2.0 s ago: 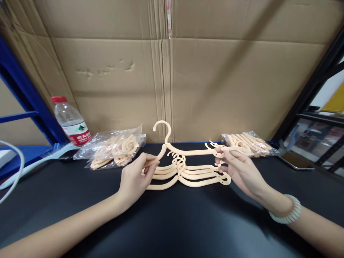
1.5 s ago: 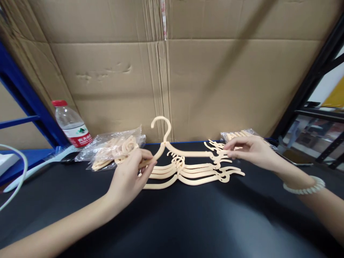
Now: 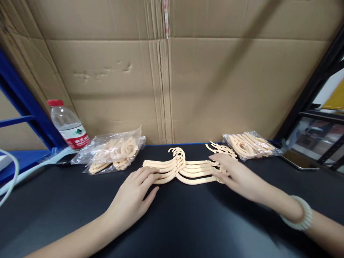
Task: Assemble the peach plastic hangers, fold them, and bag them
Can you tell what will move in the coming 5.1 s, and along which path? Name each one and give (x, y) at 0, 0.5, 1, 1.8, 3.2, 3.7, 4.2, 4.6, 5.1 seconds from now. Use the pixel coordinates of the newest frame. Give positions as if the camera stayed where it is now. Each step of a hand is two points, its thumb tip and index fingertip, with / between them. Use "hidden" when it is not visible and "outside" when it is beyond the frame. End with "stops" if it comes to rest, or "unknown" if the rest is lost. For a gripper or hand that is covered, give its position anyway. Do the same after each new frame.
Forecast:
peach plastic hanger: (177, 176) (177, 175) (180, 172) (184, 169) (183, 172) (183, 172) (179, 174) (176, 176) (185, 171)
peach plastic hanger: (178, 171) (179, 171) (181, 168) (183, 166) (177, 168) stops
peach plastic hanger: (179, 168) (179, 167) (182, 165) (183, 162) (179, 164) stops
curved peach hanger end piece: hidden hidden hidden hidden (212, 148) (207, 148) (157, 184) (127, 169) (136, 165)
left hand: (156, 186)/(163, 178) (157, 190)/(163, 168) (160, 191)/(164, 167) (151, 177)/(156, 162) (151, 180)/(159, 167) (150, 182)/(159, 169) (163, 192)/(167, 174) (143, 171)/(142, 178) (150, 173)/(150, 175)
right hand: (214, 171)/(209, 159) (210, 177)/(206, 162) (209, 177)/(210, 158) (212, 172)/(209, 155) (217, 147)/(213, 149) (210, 145)/(209, 147) (159, 184)/(165, 175) (175, 173)/(177, 177) (188, 175)/(191, 176)

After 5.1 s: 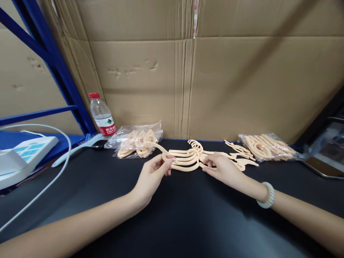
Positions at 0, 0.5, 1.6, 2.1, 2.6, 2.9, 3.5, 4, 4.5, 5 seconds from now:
peach plastic hanger: (199, 164) (215, 160) (227, 170) (227, 170) (225, 175) (223, 177) (223, 170) (230, 157) (213, 171) (208, 177)
curved peach hanger end piece: (163, 151) (167, 151) (171, 157) (171, 156) (171, 156) (169, 157) (162, 160) (171, 148) (160, 180) (163, 175)
left hand: (175, 160)/(174, 162) (177, 163)/(174, 168) (181, 168)/(179, 172) (181, 168)/(177, 171) (182, 169)/(174, 171) (182, 167)/(173, 170) (182, 169)/(173, 171) (185, 175)/(179, 180) (205, 242)/(214, 207) (198, 235)/(206, 204)
right hand: (204, 167)/(206, 168) (218, 165)/(218, 162) (225, 173)/(221, 176) (225, 173)/(223, 179) (225, 177)/(220, 180) (223, 180)/(218, 185) (221, 173)/(217, 175) (230, 159)/(227, 157) (214, 168)/(217, 153) (214, 173)/(209, 166)

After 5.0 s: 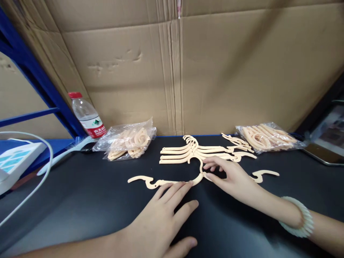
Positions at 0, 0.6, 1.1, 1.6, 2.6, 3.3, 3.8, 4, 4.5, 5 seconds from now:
peach plastic hanger: (193, 156) (193, 156) (193, 156) (193, 156) (194, 155) (205, 138) (214, 137) (215, 137) (215, 143) (214, 155)
curved peach hanger end piece: hidden hidden (235, 139) (232, 129) (146, 147) (145, 148) (144, 145) (147, 146) (152, 149) (150, 151)
left hand: (191, 241)/(200, 205) (184, 226)/(198, 197) (184, 220)/(199, 200) (184, 211)/(196, 189) (162, 154)/(155, 158) (163, 154)/(158, 155) (162, 154)/(157, 157) (161, 156)/(159, 159) (163, 163)/(161, 163) (163, 164)/(158, 167)
right hand: (208, 171)/(203, 164) (244, 133)/(241, 134) (242, 140)/(242, 142) (238, 132)/(237, 137) (213, 161)/(214, 161) (222, 145)/(220, 144) (227, 147)/(222, 146) (227, 148)/(222, 147) (227, 150)/(221, 149) (226, 156)/(219, 154)

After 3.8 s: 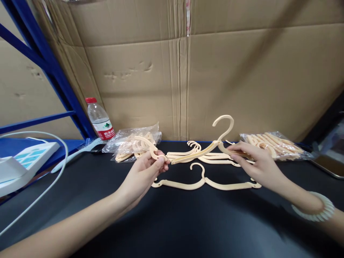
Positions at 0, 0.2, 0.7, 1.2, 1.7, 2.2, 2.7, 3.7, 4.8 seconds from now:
peach plastic hanger: (219, 143) (220, 143) (221, 149) (219, 160) (212, 159) (216, 141) (204, 176) (206, 175) (206, 174)
curved peach hanger end piece: (152, 148) (154, 149) (159, 152) (157, 153) (153, 154) (152, 155) (144, 198) (155, 180) (156, 179)
left hand: (170, 157)/(165, 160) (169, 159)/(166, 162) (171, 166)/(169, 166) (171, 167)/(165, 169) (170, 165)/(162, 167) (176, 177)/(169, 171) (194, 250)/(209, 216) (193, 233)/(203, 202) (186, 221)/(201, 201)
right hand: (231, 153)/(226, 152) (232, 154)/(227, 153) (232, 156)/(226, 155) (230, 162)/(224, 160) (230, 167)/(221, 163) (233, 160)/(226, 156) (227, 186)/(225, 193) (233, 177)/(230, 183) (249, 146)/(242, 148)

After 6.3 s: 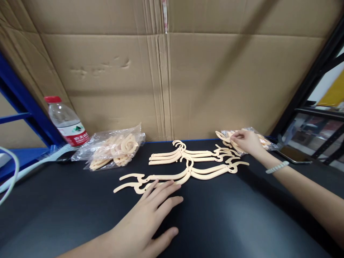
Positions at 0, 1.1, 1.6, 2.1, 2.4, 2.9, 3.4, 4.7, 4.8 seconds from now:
peach plastic hanger: (182, 156) (182, 156) (182, 155) (193, 134) (199, 138) (198, 148) (199, 152) (186, 138) (186, 137)
curved peach hanger end piece: (227, 138) (162, 185) (144, 164) (132, 155) (130, 159) (133, 161) (133, 162) (125, 163) (127, 164)
left hand: (169, 226)/(185, 204) (165, 177)/(168, 186) (147, 162)/(141, 168) (146, 163)/(143, 157) (142, 159)/(140, 164) (146, 166)/(141, 169) (146, 169)/(139, 172) (143, 163)/(136, 164) (146, 166)/(140, 167)
right hand: (230, 137)/(231, 140) (193, 177)/(193, 177) (205, 159)/(205, 162) (215, 145)/(213, 143) (215, 149)/(212, 147) (215, 152)/(211, 150) (216, 152)/(212, 151) (212, 157)/(208, 154) (212, 155)/(208, 152)

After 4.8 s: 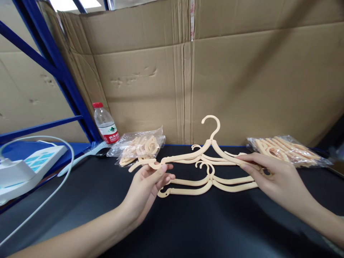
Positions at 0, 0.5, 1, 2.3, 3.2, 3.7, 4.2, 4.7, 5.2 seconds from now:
peach plastic hanger: (211, 142) (205, 175) (216, 194) (212, 180) stops
peach plastic hanger: (202, 157) (202, 157) (202, 157) (202, 157) (202, 157) (202, 157) (202, 154) (206, 148) (219, 149)
curved peach hanger end piece: (151, 163) (146, 210) (154, 202) (157, 183) stops
curved peach hanger end piece: hidden (239, 156) (239, 156) (243, 154) (244, 141) (196, 197) (172, 180) (167, 174) (154, 163)
left hand: (171, 167)/(165, 168) (201, 255)/(231, 247) (199, 254)/(215, 226) (190, 226)/(208, 207) (192, 226)/(209, 208) (201, 199)/(202, 190) (177, 171)/(178, 180) (184, 182)/(177, 175) (171, 164)/(166, 168)
right hand: (242, 164)/(236, 160) (239, 186)/(237, 191) (259, 200)/(256, 204) (254, 153)/(247, 152) (256, 154)/(239, 143) (236, 228)/(205, 197) (231, 163)/(225, 163) (233, 157)/(232, 159) (242, 156)/(241, 156)

